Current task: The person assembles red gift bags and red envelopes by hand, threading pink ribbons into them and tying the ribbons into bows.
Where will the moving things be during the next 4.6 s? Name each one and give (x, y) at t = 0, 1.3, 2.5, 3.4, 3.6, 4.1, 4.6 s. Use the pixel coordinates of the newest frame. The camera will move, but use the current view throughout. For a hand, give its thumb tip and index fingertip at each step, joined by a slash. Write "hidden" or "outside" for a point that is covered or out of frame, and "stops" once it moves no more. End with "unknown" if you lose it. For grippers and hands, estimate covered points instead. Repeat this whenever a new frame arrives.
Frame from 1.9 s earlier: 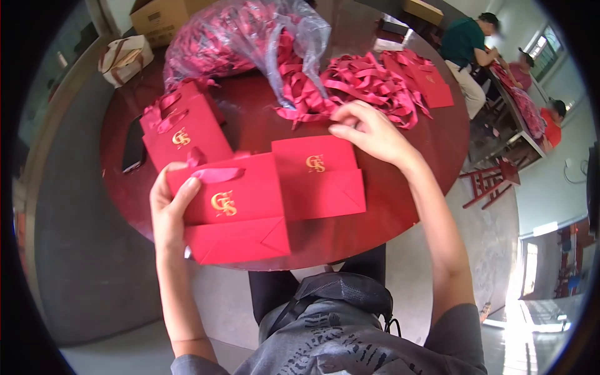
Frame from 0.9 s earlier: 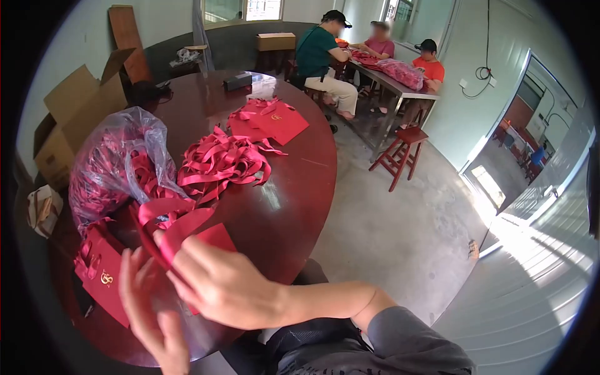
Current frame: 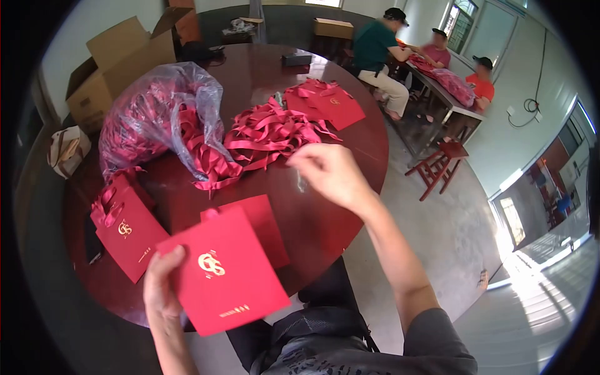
red paper gift bag with gold logo: (223, 270) (209, 260) (201, 263) (213, 268) (212, 269) (227, 272) (229, 274)
pink satin ribbon: hidden (288, 142) (269, 258) (249, 255) (250, 255) (260, 262) (260, 267)
left hand: (177, 250)/(186, 236) (182, 242)/(195, 242) (178, 240)/(172, 228) (199, 247)/(194, 236) (202, 250)/(196, 239) (212, 257)/(210, 249) (213, 263)/(213, 255)
right hand: (295, 160)/(292, 162) (274, 126)/(265, 128) (350, 257)/(339, 247) (232, 250)/(232, 247) (233, 251)/(232, 249) (240, 259)/(240, 258) (240, 262)/(239, 261)

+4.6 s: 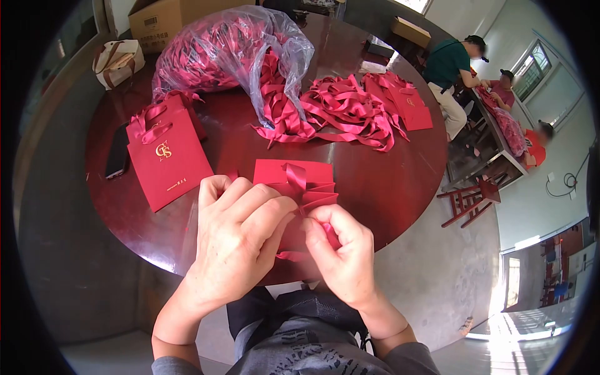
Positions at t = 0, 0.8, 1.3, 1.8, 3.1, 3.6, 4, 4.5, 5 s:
red paper gift bag with gold logo: (289, 234) (291, 235) (283, 228) (279, 238) (276, 234) (282, 232) (285, 236) (287, 237) (282, 239)
pink satin ribbon: (328, 236) (331, 237) (336, 228) (324, 261) (311, 220) (321, 228) (314, 255) (298, 211) (310, 208)
left hand: (279, 217)/(288, 208) (283, 213)/(294, 201) (289, 196)/(286, 196) (287, 194)/(290, 187) (240, 219)/(241, 195) (249, 204)/(247, 197) (245, 204)/(252, 199) stops
right hand: (308, 225)/(307, 223) (314, 219)/(315, 215) (314, 213)/(324, 199) (321, 205)/(319, 196) (310, 185)/(314, 184) (336, 274)/(317, 269) (324, 250)/(314, 247) (304, 200)/(298, 194) (295, 228)/(298, 226)

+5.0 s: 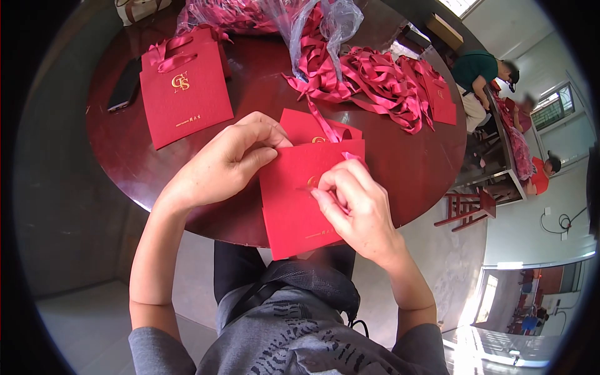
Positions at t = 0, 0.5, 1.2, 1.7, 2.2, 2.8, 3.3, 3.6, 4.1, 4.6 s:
red paper gift bag with gold logo: (305, 199) (311, 197) (319, 197) (326, 196) (337, 196) (336, 199) (316, 202) (322, 199) (349, 192) (337, 197)
pink satin ribbon: (345, 169) (339, 190) (342, 187) (363, 168) (355, 171) (356, 168) (347, 177) (352, 172) (354, 176) (360, 174)
left hand: (270, 153)/(283, 149) (276, 160)/(291, 154) (284, 165)/(298, 152) (290, 162)/(298, 156) (284, 159)/(288, 156) (283, 160)/(291, 152) (287, 161)/(291, 156) (289, 164)/(293, 158) stops
right hand: (323, 188)/(328, 186) (318, 177)/(324, 173) (319, 179)/(329, 177) (315, 178)/(326, 176) (311, 176)/(321, 176) (311, 176)/(320, 170) (312, 178)/(319, 177) (311, 179)/(318, 179) (308, 190)/(312, 178) (312, 176)/(318, 165)

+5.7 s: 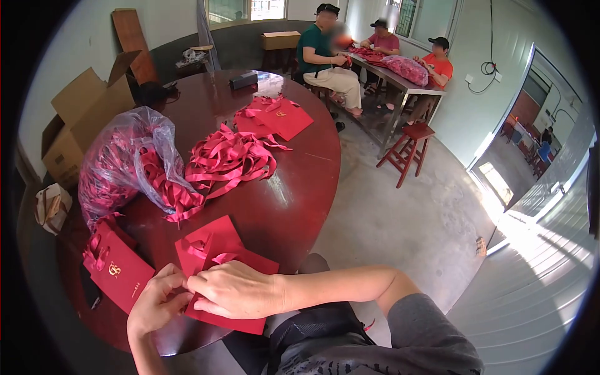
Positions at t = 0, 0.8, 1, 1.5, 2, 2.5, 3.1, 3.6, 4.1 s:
red paper gift bag with gold logo: (230, 292) (204, 290) (202, 293) (197, 313) (197, 298) (192, 277) (205, 296) (206, 304) (192, 299)
pink satin ribbon: (216, 260) (172, 275) (169, 274) (170, 270) (183, 277) (198, 268) (204, 285) (203, 289) (184, 285)
left hand: (191, 298)/(192, 292) (140, 253)/(139, 251) (136, 249)/(136, 249) (135, 243)/(136, 242) (183, 280)/(181, 269) (171, 275)/(165, 260) (186, 299)/(176, 282) (137, 269)/(144, 258) (133, 236)/(149, 226)
right hand: (200, 302)/(203, 290) (203, 290)/(192, 281) (205, 293)/(191, 282) (200, 290)/(198, 284) (190, 275)/(187, 265) (206, 225)/(213, 242) (206, 246)/(203, 250) (214, 264)/(208, 261) (175, 227)/(170, 227)

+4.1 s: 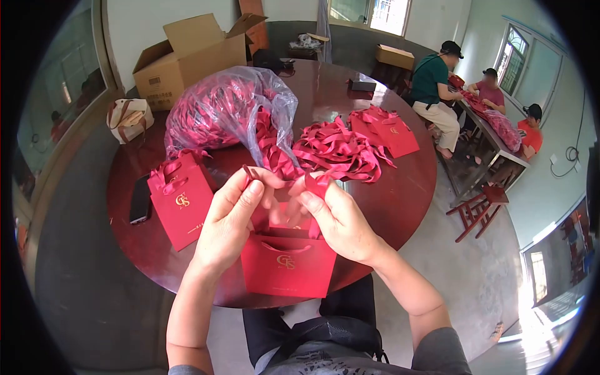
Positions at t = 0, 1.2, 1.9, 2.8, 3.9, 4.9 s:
red paper gift bag with gold logo: (288, 264) (283, 247) (302, 260) (287, 262) (283, 312) (291, 330)
pink satin ribbon: (287, 248) (282, 231) (305, 244) (284, 235) (286, 299) (298, 319)
left hand: (259, 182)/(279, 181) (290, 165)/(307, 159) (289, 260)/(300, 232) (281, 248)/(282, 234) (268, 306)/(275, 281) (284, 325)/(293, 307)
right hand: (304, 193)/(294, 191) (265, 203)/(261, 185) (301, 165)/(301, 180) (310, 234)/(309, 227) (320, 288)/(312, 283) (301, 284)/(282, 277)

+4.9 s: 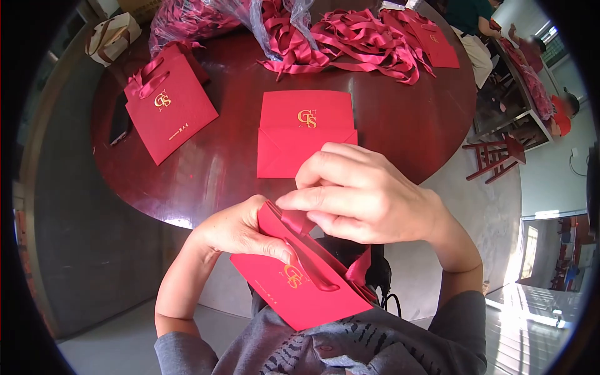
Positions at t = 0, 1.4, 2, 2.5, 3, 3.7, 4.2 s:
red paper gift bag with gold logo: (298, 277) (295, 196) (307, 148) (308, 150) (197, 137) (248, 161) (256, 165)
pink satin ribbon: (309, 267) (306, 177) (310, 108) (303, 121) (176, 114) (229, 119) (237, 123)
left hand: (289, 271)/(301, 241) (282, 188)/(292, 147) (265, 9)/(302, 18) outside outside (230, 131)/(235, 103) (245, 125)/(246, 108)
right hand: (316, 209)/(289, 200) (336, 151)/(313, 134) (341, 65)/(327, 59) (315, 22)/(289, 41) (225, 117)/(223, 89) (253, 129)/(252, 94) (261, 134)/(261, 89)

